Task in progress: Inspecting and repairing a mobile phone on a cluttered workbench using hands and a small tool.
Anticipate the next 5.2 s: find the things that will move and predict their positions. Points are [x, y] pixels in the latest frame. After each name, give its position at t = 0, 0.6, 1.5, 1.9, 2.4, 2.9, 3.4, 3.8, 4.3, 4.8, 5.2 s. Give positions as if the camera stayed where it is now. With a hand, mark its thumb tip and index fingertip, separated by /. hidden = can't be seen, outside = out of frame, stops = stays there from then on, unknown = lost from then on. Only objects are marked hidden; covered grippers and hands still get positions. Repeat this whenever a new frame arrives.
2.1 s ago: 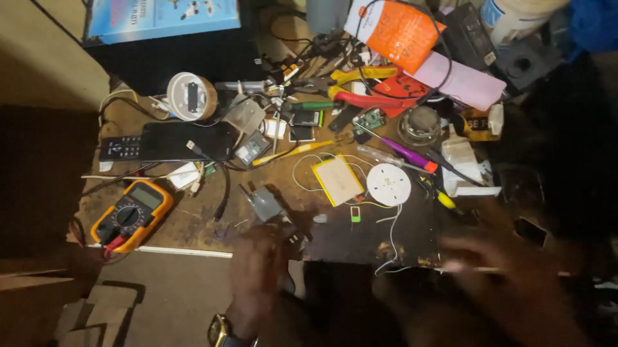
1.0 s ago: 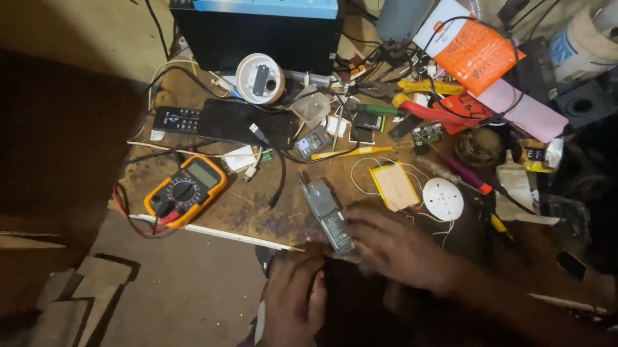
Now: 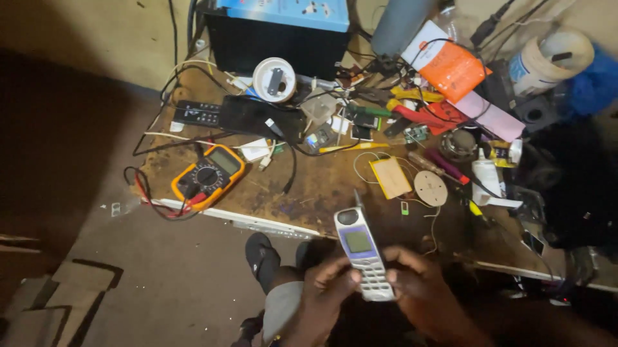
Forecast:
silver and purple mobile phone with antenna: [362, 254] [351, 257] [345, 253] stops
left hand: [358, 274]/[367, 256] [347, 276]/[351, 263] [340, 271]/[346, 255] stops
right hand: [386, 275]/[375, 262] [362, 267]/[352, 257] [353, 259]/[349, 259] stops

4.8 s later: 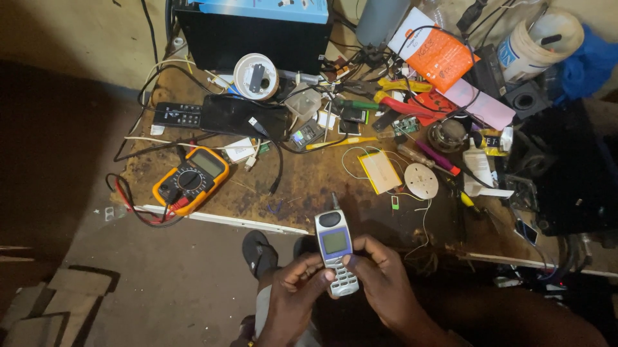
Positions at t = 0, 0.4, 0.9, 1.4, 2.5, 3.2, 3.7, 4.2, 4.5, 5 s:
silver and purple mobile phone with antenna: [337, 252] [336, 252] [336, 252] [337, 252] [337, 252] [337, 254] [334, 252] [317, 254] [322, 253] [299, 256]
left hand: [330, 272]/[337, 256] [330, 271]/[337, 254] [330, 271]/[337, 259] [330, 272]/[337, 258] [330, 272]/[337, 257] [331, 272]/[338, 260] [326, 270]/[332, 256] [311, 256]/[326, 241] [314, 257]/[324, 239] [280, 254]/[310, 226]
right hand: [345, 257]/[339, 259] [344, 257]/[337, 258] [343, 259]/[339, 261] [345, 257]/[340, 259] [347, 259]/[340, 260] [345, 259]/[342, 262] [341, 257]/[334, 255] [329, 265]/[326, 252] [330, 259]/[325, 250] [315, 295]/[314, 261]

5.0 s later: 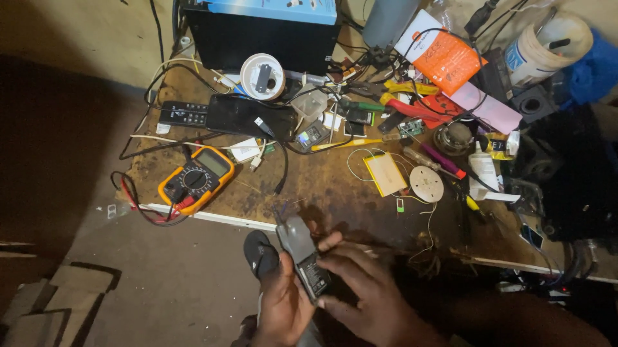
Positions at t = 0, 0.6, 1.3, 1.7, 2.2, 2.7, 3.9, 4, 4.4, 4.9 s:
black phone battery: [314, 276] [316, 270] [319, 274] [318, 271] [320, 274] [326, 279] [329, 285] [340, 288] [332, 282] [327, 285]
left hand: [284, 255]/[315, 227] [293, 252]/[320, 239] [334, 252]/[332, 258] [305, 254]/[333, 272] [290, 259]/[317, 230] [287, 263]/[331, 244] [288, 267]/[319, 231] [286, 265]/[324, 235] [290, 268]/[318, 230] [290, 265]/[319, 227]
right hand: [319, 296]/[319, 263] [328, 309]/[315, 286] [330, 310]/[317, 289] [326, 314]/[315, 303] [329, 306]/[326, 296] [328, 300]/[333, 273] [332, 310]/[334, 281] [342, 302]/[339, 281] [347, 291]/[338, 281] [340, 292]/[338, 275]

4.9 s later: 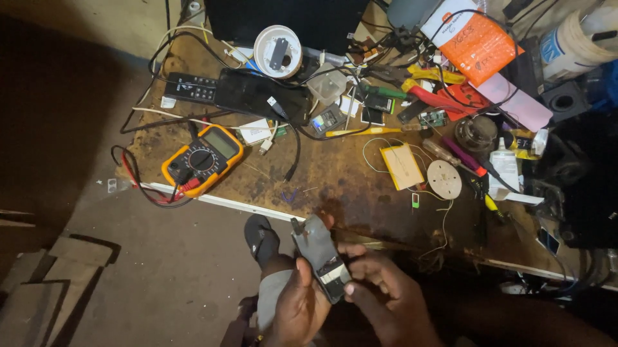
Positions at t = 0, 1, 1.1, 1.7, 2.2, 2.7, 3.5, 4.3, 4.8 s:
silver and purple mobile phone with antenna: [322, 258] [327, 255] [325, 257] [345, 240] [347, 235] [356, 240] [360, 243] [361, 247] [362, 248]
left hand: [300, 259]/[331, 219] [313, 258]/[345, 228] [319, 259]/[335, 224] [337, 258]/[345, 237] [341, 259]/[345, 234] [350, 269]/[349, 242] [355, 270]/[354, 244] [357, 274]/[357, 250] [356, 277]/[358, 256]
right hand: [349, 288]/[347, 270] [342, 291]/[340, 267] [334, 296]/[340, 264] [358, 269]/[347, 250] [355, 270]/[347, 248] [368, 253]/[360, 243] [365, 252]/[361, 249] [366, 255]/[362, 251] [366, 258]/[365, 255]

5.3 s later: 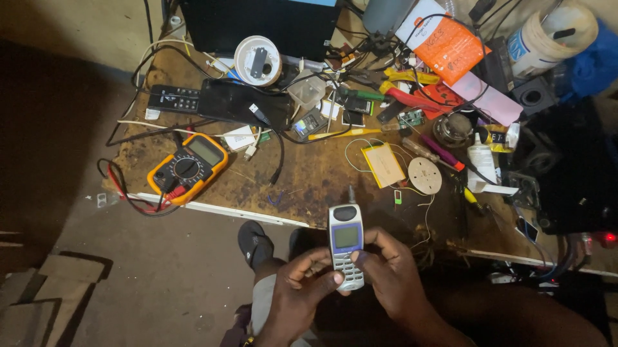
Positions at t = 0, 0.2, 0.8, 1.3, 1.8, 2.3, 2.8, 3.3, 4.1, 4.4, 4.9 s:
left hand: [341, 273]/[343, 252] [341, 272]/[343, 252] [340, 274]/[343, 253] [341, 274]/[345, 254] [341, 274]/[343, 253] [341, 275]/[343, 255] [342, 274]/[345, 255] [341, 274]/[344, 254] [333, 266]/[335, 245] [333, 266]/[331, 243] [341, 272]/[343, 249]
right hand: [352, 254]/[349, 253] [352, 255]/[349, 253] [350, 255]/[348, 253] [351, 255]/[349, 254] [351, 255]/[349, 254] [353, 255]/[350, 255] [352, 255]/[351, 256] [351, 256]/[351, 257] [345, 253]/[341, 248] [341, 254]/[338, 247] [348, 258]/[343, 250]

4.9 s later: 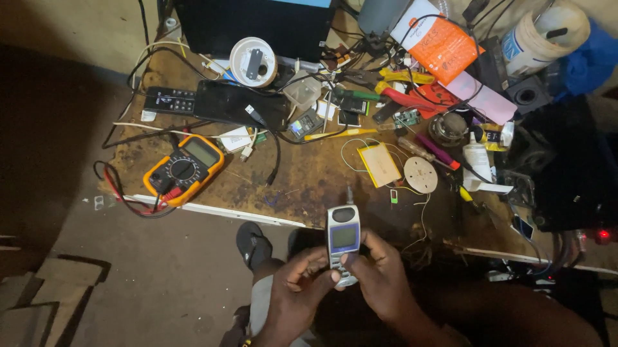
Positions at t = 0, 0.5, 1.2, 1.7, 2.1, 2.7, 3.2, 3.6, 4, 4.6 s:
silver and purple mobile phone with antenna: [344, 246] [343, 247] [344, 247] [342, 246] [341, 246] [341, 245] [339, 243] [339, 243] [339, 243] [330, 238]
left hand: [338, 272]/[340, 248] [338, 273]/[341, 251] [338, 272]/[340, 249] [338, 272]/[340, 250] [336, 270]/[339, 249] [336, 269]/[339, 248] [334, 267]/[336, 245] [334, 267]/[335, 245] [333, 268]/[334, 243] [327, 260]/[328, 241]

